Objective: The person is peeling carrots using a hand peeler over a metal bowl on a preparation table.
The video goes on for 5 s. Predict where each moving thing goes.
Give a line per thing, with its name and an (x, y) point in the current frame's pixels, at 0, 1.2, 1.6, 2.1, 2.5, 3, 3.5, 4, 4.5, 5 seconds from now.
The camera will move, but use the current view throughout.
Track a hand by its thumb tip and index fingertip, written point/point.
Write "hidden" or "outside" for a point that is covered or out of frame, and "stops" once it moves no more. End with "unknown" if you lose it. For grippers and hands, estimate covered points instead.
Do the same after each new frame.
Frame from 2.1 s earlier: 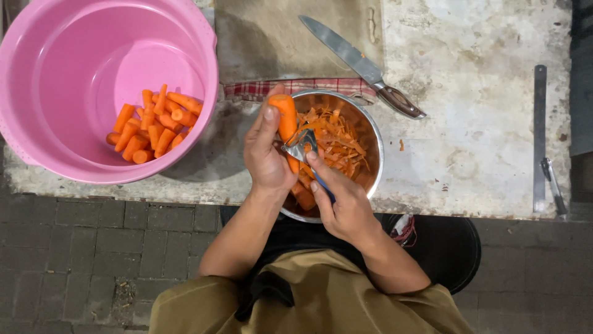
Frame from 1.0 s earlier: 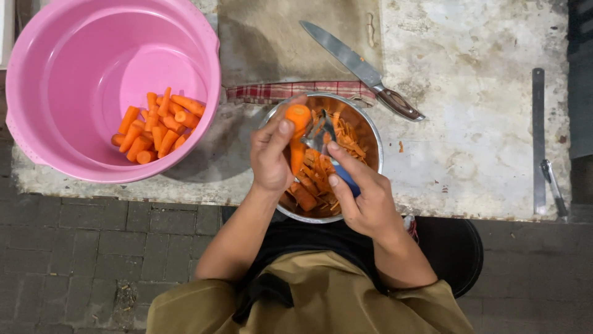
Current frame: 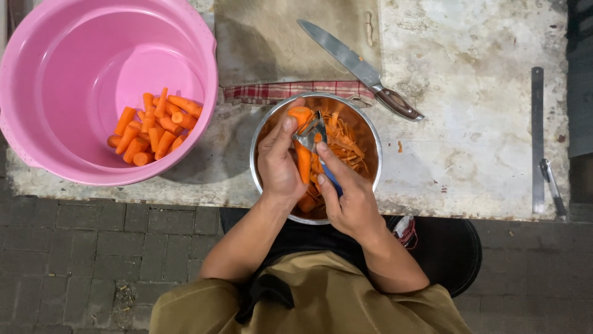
peeled tapered carrot: (302, 146) (277, 113) (298, 137) (302, 142) (296, 133) (296, 127) (277, 110) (287, 125) (297, 142) (292, 133)
blue-handled peeler: (322, 156) (344, 169) (335, 156) (325, 153) (316, 162) (316, 171) (315, 182) (344, 168) (333, 158) (315, 167)
left hand: (291, 117)/(298, 101) (250, 93)/(269, 72) (290, 120)/(296, 98) (287, 115)/(299, 101) (281, 110)/(287, 93) (273, 103)/(281, 88) (252, 92)/(263, 73) (269, 106)/(284, 87) (297, 127)/(296, 102) (279, 112)/(281, 92)
right hand: (321, 174)/(318, 144) (344, 186)/(337, 156) (335, 171)/(331, 140) (326, 170)/(322, 139) (317, 178)/(313, 149) (317, 185)/(311, 157) (318, 196)/(308, 169) (345, 186)/(341, 158) (332, 173)/(327, 144) (318, 182)/(313, 154)

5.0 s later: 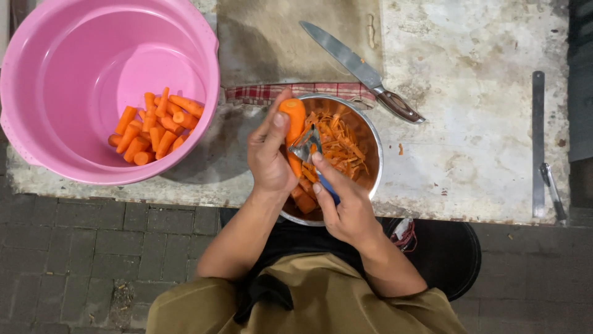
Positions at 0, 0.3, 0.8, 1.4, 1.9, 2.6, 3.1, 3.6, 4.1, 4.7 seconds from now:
peeled tapered carrot: (294, 133) (281, 115) (260, 107) (305, 141) (304, 140) (284, 112) (266, 105) (295, 130) (297, 139) (287, 124)
blue-handled peeler: (317, 167) (310, 178) (314, 192) (341, 158) (333, 156) (311, 174) (314, 184) (341, 162) (334, 158) (330, 173)
left hand: (282, 112)/(283, 92) (258, 102)/(261, 80) (234, 87)/(250, 63) (304, 122)/(306, 101) (302, 120)/(302, 99) (262, 96)/(262, 78) (244, 87)/(255, 65) (284, 113)/(292, 92) (298, 124)/(299, 99) (266, 103)/(274, 80)
right hand: (319, 182)/(315, 154) (310, 190)/(303, 163) (318, 204)/(310, 176) (341, 173)/(340, 143) (331, 174)/(329, 145) (312, 190)/(306, 161) (320, 201)/(311, 172) (342, 179)/(341, 149) (332, 173)/(329, 143) (322, 187)/(319, 159)

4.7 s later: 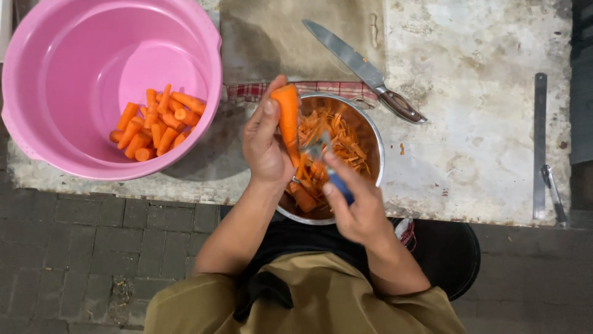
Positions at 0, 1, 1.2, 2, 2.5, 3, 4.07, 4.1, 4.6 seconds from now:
peeled tapered carrot: (288, 122) (277, 111) (266, 107) (283, 123) (300, 44) (305, 36) stops
blue-handled peeler: (331, 172) (309, 172) (311, 183) (325, 173) (334, 180) stops
wooden-handled kitchen knife: (365, 71) (365, 71) (365, 71) (365, 71) (365, 71) (378, 29) (333, 45) (333, 45) (331, 38)
left hand: (268, 101)/(275, 78) (256, 95)/(261, 74) (246, 90)/(254, 68) (282, 97)/(278, 78) (297, 48)/(293, 40) (308, 50)/(301, 37) (303, 45)/(302, 36) (303, 45)/(302, 36) (302, 53)/(301, 38)
right hand: (323, 186)/(320, 158) (309, 187)/(301, 158) (316, 199)/(307, 170) (335, 191)/(333, 165) (388, 106)/(395, 80) (392, 86)/(393, 58) (364, 90)/(353, 69) (364, 89)/(353, 68) (363, 80)/(351, 55)

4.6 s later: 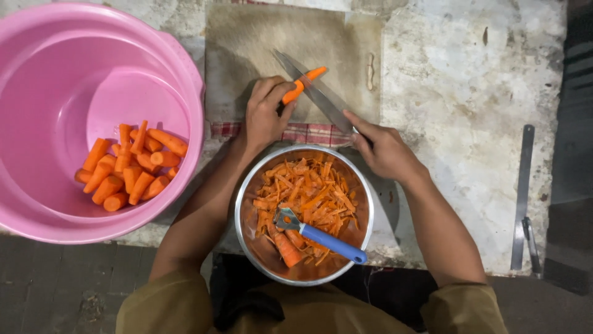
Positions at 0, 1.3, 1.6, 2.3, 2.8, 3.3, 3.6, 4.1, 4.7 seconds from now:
peeled tapered carrot: (301, 84) (185, 155) (145, 189) hidden hidden hidden hidden hidden hidden
blue-handled peeler: (320, 237) (320, 237) (320, 237) (320, 237) (320, 237) (330, 230) (340, 241) (326, 242) (322, 241)
wooden-handled kitchen knife: (326, 105) (380, 124) (379, 125) (353, 137) (350, 144) stops
thick unpeeled carrot: (285, 249) (285, 249) (285, 249) (288, 254) (291, 265) (276, 220) (291, 228) (300, 219) (300, 227)
left hand: (294, 102)/(293, 88) (201, 165)/(197, 140) (145, 195)/(153, 174) (279, 262)/(278, 256) (284, 288)/(297, 268) (279, 252)/(274, 222) (276, 253)/(294, 229) (285, 237)/(298, 207) (281, 230)/(290, 203)
right hand: (357, 141)/(346, 115) (387, 150)/(396, 121) (386, 151)/(395, 123) (364, 164)/(365, 148) (371, 193)/(372, 178) (343, 271)/(325, 238) (339, 282)/(347, 253) (329, 286)/(332, 256) (322, 279)/(323, 253)

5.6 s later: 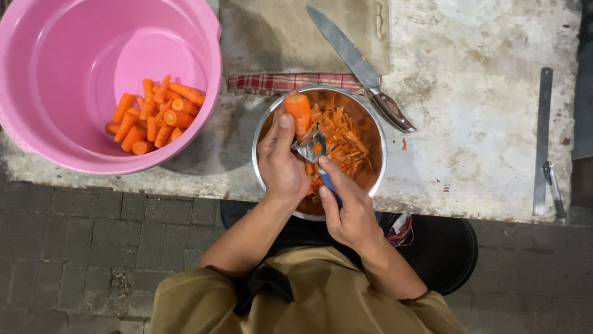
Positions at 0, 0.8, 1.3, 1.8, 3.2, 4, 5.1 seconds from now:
blue-handled peeler: (322, 171) (320, 183) (344, 176) (342, 161) (321, 175) (342, 169) (330, 158)
thick unpeeled carrot: (301, 128) (281, 105) (286, 111) (309, 132) (294, 111) (292, 128) (310, 138)
left hand: (288, 120)/(293, 96) (252, 93)/(264, 74) (264, 98)/(280, 72) (289, 118)/(297, 91) (272, 102)/(282, 80) (275, 113)/(284, 87) (296, 116)/(304, 94)
right hand: (325, 189)/(323, 160) (324, 198)/(319, 170) (347, 195)/(342, 168) (346, 177)/(345, 148) (322, 194)/(321, 168) (347, 187)/(343, 158) (331, 178)/(332, 147)

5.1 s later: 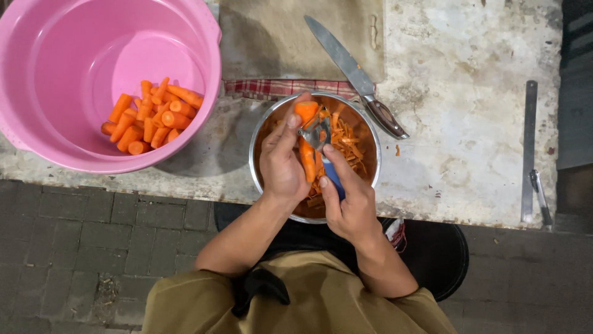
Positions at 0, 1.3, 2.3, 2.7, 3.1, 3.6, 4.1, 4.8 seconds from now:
blue-handled peeler: (326, 161) (330, 186) (333, 166) (324, 172) (321, 178) (316, 193) (342, 189) (336, 172)
thick unpeeled carrot: (307, 141) (274, 110) (305, 151) (305, 140) (300, 136) (282, 118) (281, 123) (308, 156)
left hand: (293, 120)/(301, 99) (249, 89)/(263, 62) (296, 128)/(303, 102) (297, 124)/(298, 103) (284, 119)/(289, 96) (264, 104)/(271, 77) (257, 99)/(271, 74) (300, 132)/(312, 113)
right hand: (327, 180)/(328, 151) (331, 202)/(325, 174) (334, 185)/(335, 155) (328, 189)/(329, 160) (321, 198)/(321, 170) (319, 209)/(316, 180) (342, 209)/(339, 180) (338, 190)/(341, 160)

